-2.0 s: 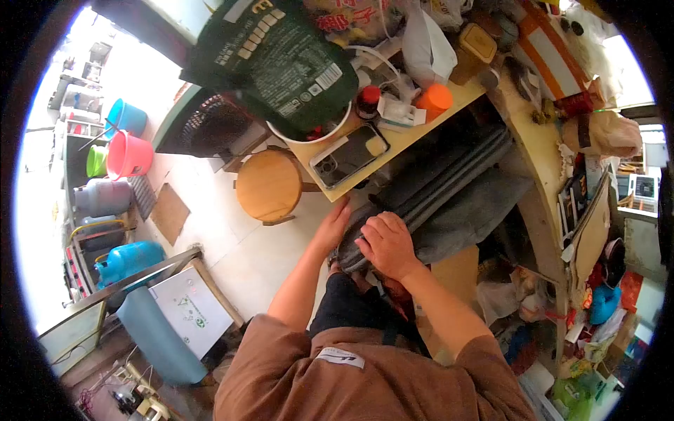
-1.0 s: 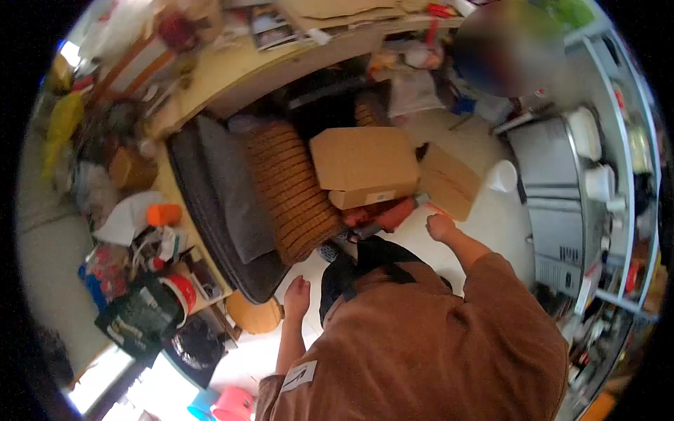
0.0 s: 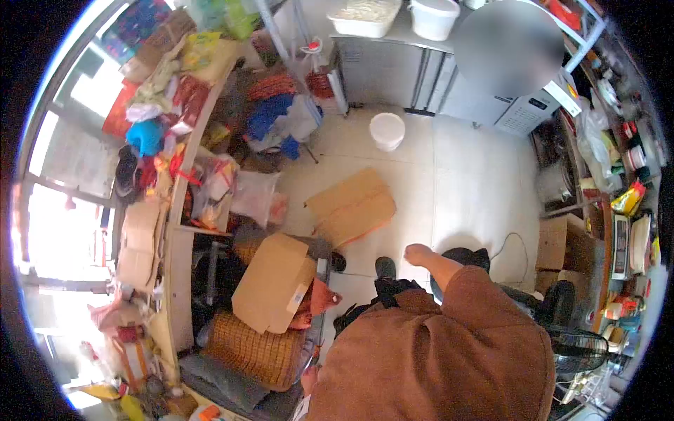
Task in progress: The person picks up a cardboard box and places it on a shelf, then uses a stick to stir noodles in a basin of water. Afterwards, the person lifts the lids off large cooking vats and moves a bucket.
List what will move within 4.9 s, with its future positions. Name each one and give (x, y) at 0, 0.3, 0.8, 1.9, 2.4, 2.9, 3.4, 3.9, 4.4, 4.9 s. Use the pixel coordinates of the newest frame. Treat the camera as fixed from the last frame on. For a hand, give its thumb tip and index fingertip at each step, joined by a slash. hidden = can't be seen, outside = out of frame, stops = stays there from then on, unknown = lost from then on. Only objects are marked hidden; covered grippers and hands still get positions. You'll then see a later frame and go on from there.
left hand: (314, 363)/(317, 365) (316, 306)/(319, 307) (290, 268)/(290, 272) (389, 176)/(382, 178) (406, 112)/(405, 110) (423, 109)/(423, 113) (483, 105)/(479, 111) (476, 128)/(468, 133) (427, 217)/(423, 223) (446, 243)/(445, 246)
right hand: (406, 259)/(409, 258) (441, 236)/(441, 240) (451, 246)/(453, 249) (483, 237)/(484, 237) (514, 158)/(514, 160) (520, 205)/(521, 208) (576, 93)/(578, 91) (561, 90)/(563, 87) (508, 125)/(507, 126) (412, 110)/(414, 109)

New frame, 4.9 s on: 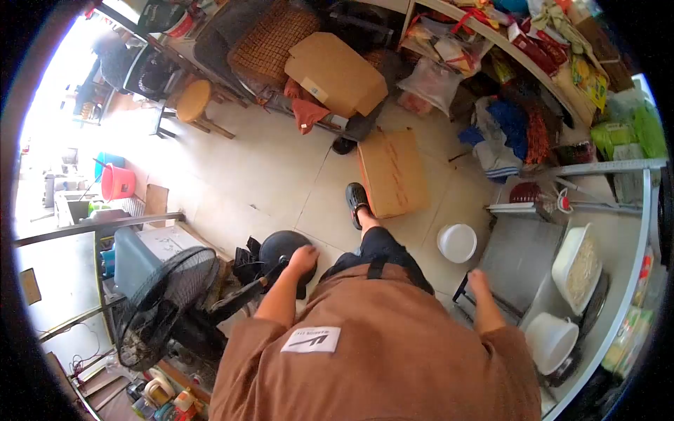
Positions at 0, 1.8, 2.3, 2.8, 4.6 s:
brown cardboard box with red tape: (392, 174) hidden (105, 104) (55, 313) outside

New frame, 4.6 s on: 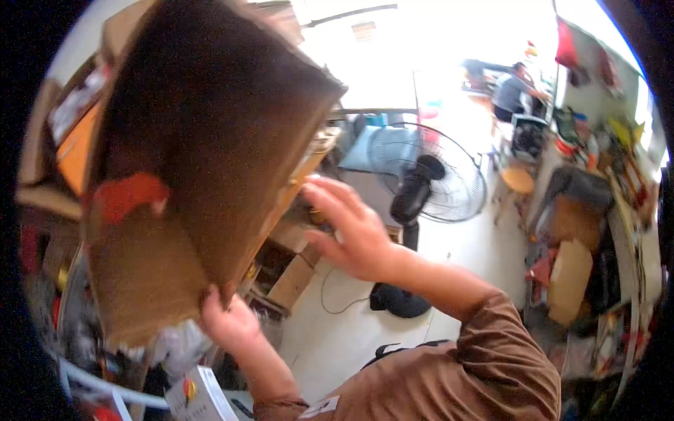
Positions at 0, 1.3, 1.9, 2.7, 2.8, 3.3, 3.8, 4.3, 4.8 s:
brown cardboard box with red tape: (200, 158) outside outside hidden hidden hidden hidden hidden hidden
left hand: (208, 289)/(198, 279) (295, 322)/(281, 309) (294, 390)/(295, 393) (209, 327)/(211, 331) (211, 327)/(213, 331) (300, 362)/(301, 366) (401, 319)/(400, 323) (524, 229)/(521, 232) (469, 179)/(466, 181)
right hand: (317, 235)/(311, 187) outside (262, 0)/outside (98, 154)/(94, 150) (124, 192)/(119, 188) (393, 317)/(396, 314) (532, 365)/(531, 371) (557, 293)/(555, 297) (553, 223)/(552, 227)

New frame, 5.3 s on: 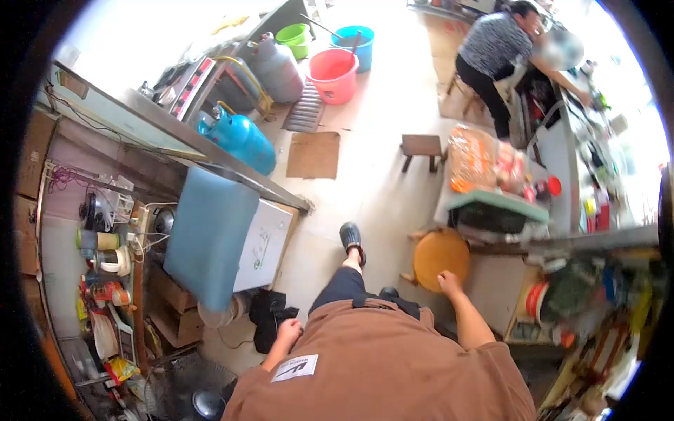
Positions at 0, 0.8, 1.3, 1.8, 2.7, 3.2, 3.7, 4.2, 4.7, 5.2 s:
left hand: (299, 321)/(299, 319) (311, 111)/(310, 114) (345, 55)/(344, 59) (350, 3)/(348, 6) outside (353, 1)/(356, 3) outside outside/(342, 1) outside/(356, 1) outside
right hand: (439, 274)/(441, 274) (430, 147)/(433, 151) (440, 46)/(440, 49) (442, 29)/(444, 32) outside outside outside outside outside outside

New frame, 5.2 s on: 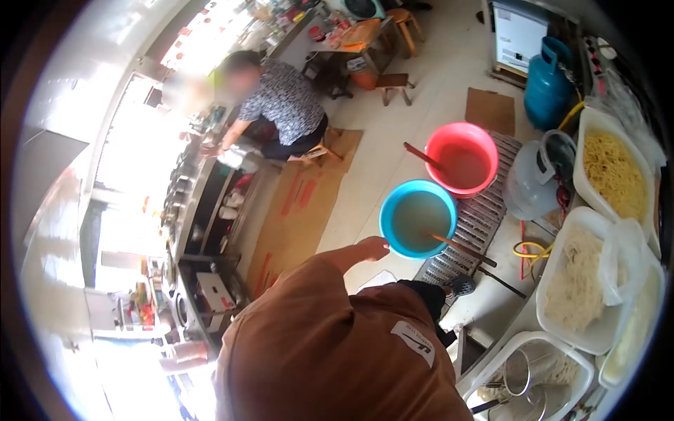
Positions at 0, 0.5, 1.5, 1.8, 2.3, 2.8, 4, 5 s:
long wooden stirring stick: (463, 249) (463, 249) (463, 249) (463, 249) (463, 249) (459, 245) (441, 258) (441, 275)

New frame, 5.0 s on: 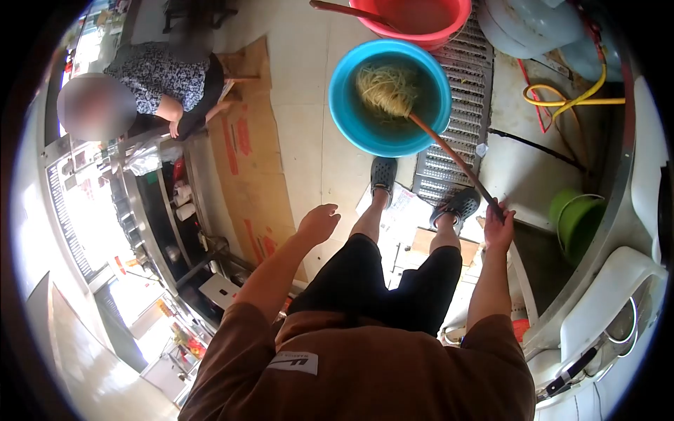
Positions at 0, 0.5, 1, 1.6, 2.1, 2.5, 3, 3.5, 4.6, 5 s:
long wooden stirring stick: (455, 160) (455, 159) (441, 149) (450, 157) (465, 157) (393, 159) (371, 179) (393, 167) (445, 142) (446, 157)
soaking noodles: (385, 91) (362, 92) (352, 97) (382, 98) (365, 86) (332, 98) (360, 98) (367, 86) (387, 96) (374, 89)
left hand: (339, 216)/(334, 207) (348, 214)/(346, 206) (296, 226)/(295, 220) (317, 224)/(316, 216) (332, 226)/(331, 220) (314, 223)/(314, 218) (299, 236)/(300, 232) (305, 237)/(305, 232) (330, 227)/(328, 220) (333, 226)/(331, 219)
right hand: (515, 212)/(506, 214) (533, 233)/(523, 224) (471, 158)/(463, 162) (509, 209)/(498, 205) (551, 216)/(543, 221) (392, 180)/(394, 177) (344, 243)/(346, 239) (370, 248)/(376, 249) (507, 167)/(494, 161) (513, 214)/(505, 208)

